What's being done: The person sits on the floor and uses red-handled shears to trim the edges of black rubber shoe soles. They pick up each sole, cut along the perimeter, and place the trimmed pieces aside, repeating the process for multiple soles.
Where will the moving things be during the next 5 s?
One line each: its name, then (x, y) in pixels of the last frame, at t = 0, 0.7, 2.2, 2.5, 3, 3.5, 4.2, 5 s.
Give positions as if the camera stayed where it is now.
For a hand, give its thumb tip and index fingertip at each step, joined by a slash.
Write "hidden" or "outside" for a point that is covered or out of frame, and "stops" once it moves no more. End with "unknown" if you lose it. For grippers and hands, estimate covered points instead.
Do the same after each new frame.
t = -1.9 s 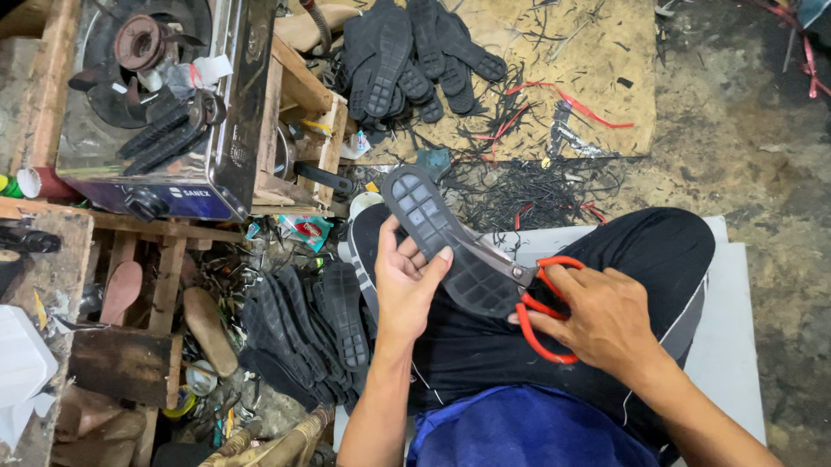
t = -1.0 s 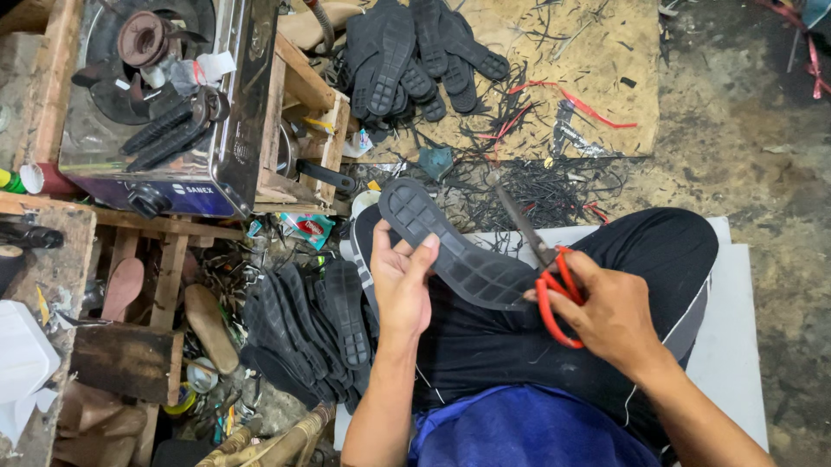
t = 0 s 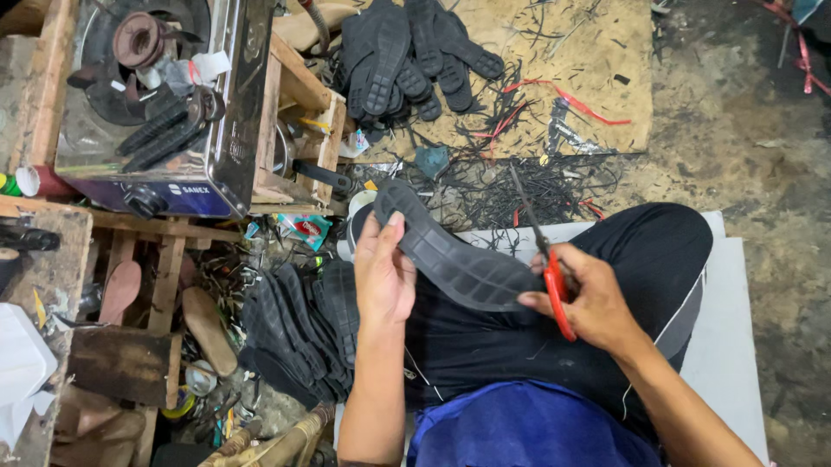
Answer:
red-handled shears: (545, 252) (540, 272) (537, 278) (536, 275) (570, 255) (569, 262) (570, 258) (520, 281)
black rubber shoe sole: (448, 259) (425, 237) (432, 248) (429, 247) (430, 239) (444, 243) (437, 257) (456, 260)
left hand: (394, 218)/(394, 198) (437, 249)/(419, 214) (437, 256)/(423, 221) (437, 256)/(424, 221) (433, 251)/(410, 208) (442, 250)/(410, 201) (390, 234)/(368, 189) (439, 247)/(432, 222)
right hand: (523, 301)/(537, 273) (534, 317)/(569, 271) (539, 320)/(567, 273) (543, 318)/(568, 274) (565, 293)/(580, 279) (541, 302)/(552, 283) (539, 296)/(551, 280) (506, 326)/(540, 273)

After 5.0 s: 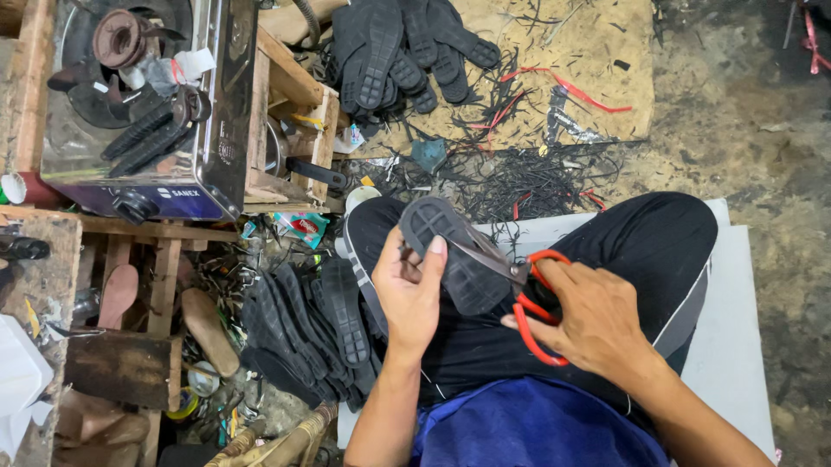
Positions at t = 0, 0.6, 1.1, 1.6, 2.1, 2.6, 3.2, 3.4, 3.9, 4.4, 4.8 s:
red-handled shears: (521, 276) (538, 261) (546, 268) (569, 249) (554, 255) (509, 265) (518, 273) (522, 279) (530, 284) (533, 281) (528, 291)
black rubber shoe sole: (454, 257) (440, 278) (431, 291) (428, 300) (342, 207) (368, 244) (385, 220) (400, 223) (398, 223) (397, 214) (407, 216)
left hand: (437, 244)/(430, 219) (440, 251)/(443, 224) (440, 269)/(450, 238) (438, 279)/(451, 256) (406, 232)/(367, 190) (433, 246)/(364, 213) (434, 251)/(390, 192) (436, 256)/(400, 193) (436, 258)/(399, 192) (394, 229)/(407, 200) (405, 231)/(407, 201)
right hand: (507, 323)/(540, 268) (541, 303)/(567, 255) (556, 308)/(578, 263) (570, 292)/(598, 252) (541, 295)/(562, 272) (493, 305)/(536, 264) (515, 314)/(548, 275) (519, 326)/(546, 283) (524, 330)/(538, 275) (525, 323)/(535, 305) (523, 329)/(532, 304)

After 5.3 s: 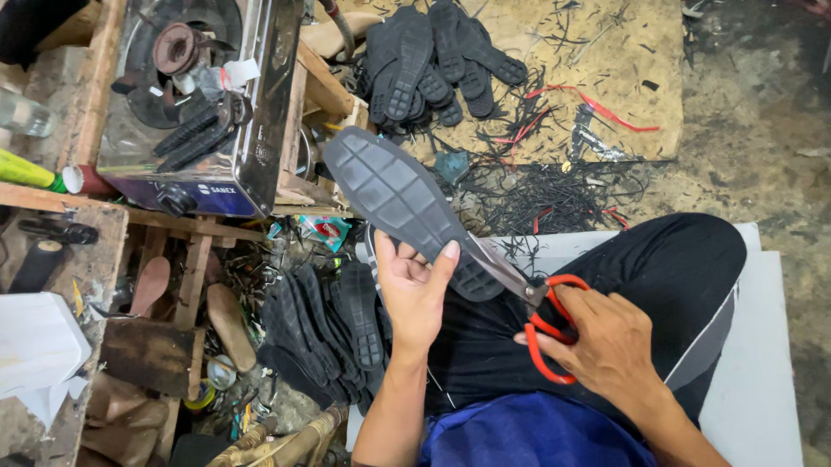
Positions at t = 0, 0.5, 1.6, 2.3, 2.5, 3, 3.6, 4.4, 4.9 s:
red-handled shears: (534, 294) (535, 301) (545, 314) (609, 297) (569, 311) (553, 282) (555, 293) (670, 247) (692, 249)
black rubber shoe sole: (415, 214) (428, 221) (437, 222) (436, 228) (437, 222) (436, 226) (433, 222) hidden hidden
left hand: (452, 247)/(406, 205) (463, 252)/(422, 213) (449, 254)/(421, 214) (439, 256)/(438, 217) (441, 253)/(425, 218) (464, 264)/(427, 230) (460, 271)/(434, 240) (441, 317)/(413, 291) (453, 256)/(414, 227)
right hand: (526, 341)/(557, 295) (525, 341)/(543, 303) (538, 351)/(553, 334) (621, 341)/(589, 332) (554, 345)/(563, 325) (544, 314)/(574, 285) (554, 327)/(567, 298) (656, 259)/(643, 254) (649, 253)/(694, 234)

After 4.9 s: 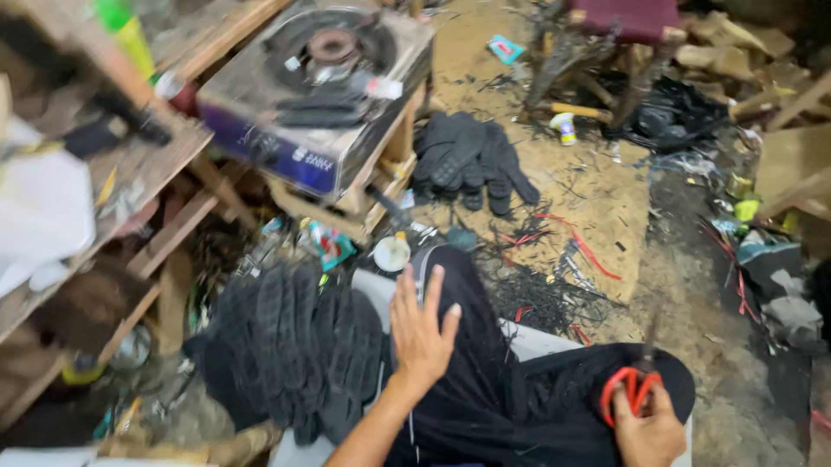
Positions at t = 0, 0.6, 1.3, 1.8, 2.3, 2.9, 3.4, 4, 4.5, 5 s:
red-handled shears: (644, 372) (581, 371) (573, 349) (617, 355) (553, 354) (559, 348) (554, 343) (564, 348) (571, 350) (571, 355)
black rubber shoe sole: (509, 166) (507, 178) (518, 282) (509, 286) (495, 308) (491, 315) (489, 325) (460, 319) (448, 322) (440, 328)
left hand: (455, 308)/(435, 267) (529, 189)/(533, 183) (527, 241)/(528, 228) (509, 249)/(512, 234) (504, 274)/(504, 255) (501, 280)/(501, 262) (504, 294)/(506, 274) (490, 291)/(499, 272) (486, 302)/(499, 283) (482, 314)/(497, 303)
right hand: (612, 364)/(646, 361) (567, 376)/(601, 359) (562, 362)/(593, 347) (591, 368)/(586, 382) (527, 393)/(561, 356) (548, 380)/(572, 361) (544, 373)/(575, 354) (558, 385)/(590, 360) (572, 388)/(602, 358) (574, 394)/(598, 354)

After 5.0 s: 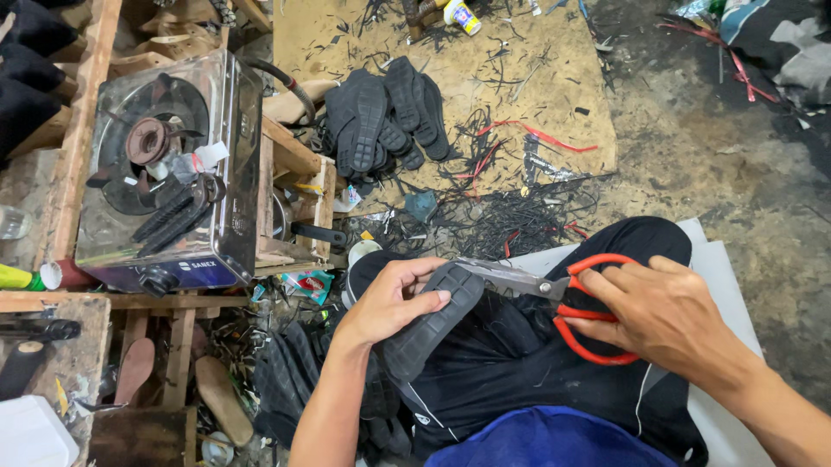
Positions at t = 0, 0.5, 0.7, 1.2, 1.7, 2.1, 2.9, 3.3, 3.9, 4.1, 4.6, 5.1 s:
red-handled shears: (553, 289) (596, 262) (566, 287) (530, 304) (523, 297) (529, 301) (527, 296) (530, 302) (528, 303) (528, 300) (522, 295) (517, 292)
black rubber shoe sole: (428, 322) (415, 274) (392, 158) (374, 267) (392, 262) (403, 255) (428, 255) (413, 260) (425, 265) (427, 266) (428, 275) (432, 279)
left hand: (447, 301)/(461, 277) (384, 227)/(379, 223) (390, 259)/(361, 225) (441, 268)/(378, 238) (453, 277)/(391, 234) (453, 286)/(405, 226) (446, 282)/(413, 239) (426, 274)/(397, 245) (433, 280)/(406, 249) (440, 286)/(417, 258) (437, 282)/(416, 261) (434, 279)/(417, 261)
right hand: (572, 327)/(578, 276) (595, 300)/(617, 270) (566, 319)/(572, 303) (528, 342)/(551, 300) (526, 334)/(547, 293) (541, 337)/(554, 298) (536, 334)/(548, 290) (542, 340)/(554, 299) (535, 339)/(553, 301) (536, 336)/(556, 300) (530, 332)/(545, 292) (521, 329)/(545, 294)

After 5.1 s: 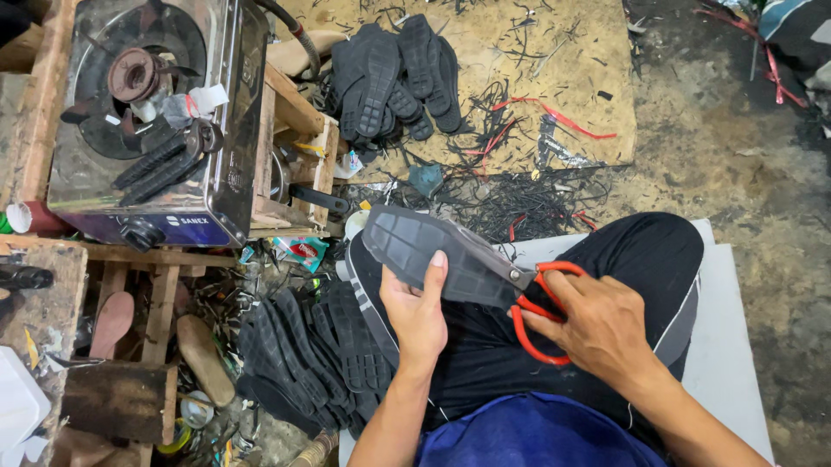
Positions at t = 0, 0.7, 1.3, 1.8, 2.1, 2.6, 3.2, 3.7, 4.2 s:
red-handled shears: (522, 279) (524, 281) (520, 283) (518, 281) (522, 281) (536, 287) (534, 285) (542, 294) (563, 288)
black rubber shoe sole: (436, 258) (434, 266) (438, 265) (443, 275) (453, 293) (436, 301) (437, 313) (430, 321) (441, 320)
left hand: (438, 258)/(421, 238) (423, 255)/(412, 232) (441, 263)/(423, 235) (448, 272)/(431, 237) (452, 279)/(438, 238) (445, 294)/(444, 236) (447, 317)/(459, 258) (437, 323)/(456, 274) (450, 299)/(457, 277)
right hand: (522, 317)/(550, 283) (525, 317)/(553, 290) (518, 323)/(543, 279) (520, 324)/(542, 283) (521, 319)/(544, 282) (534, 325)/(551, 291) (543, 329)/(558, 275) (570, 334)/(570, 284) (561, 315)/(574, 301)

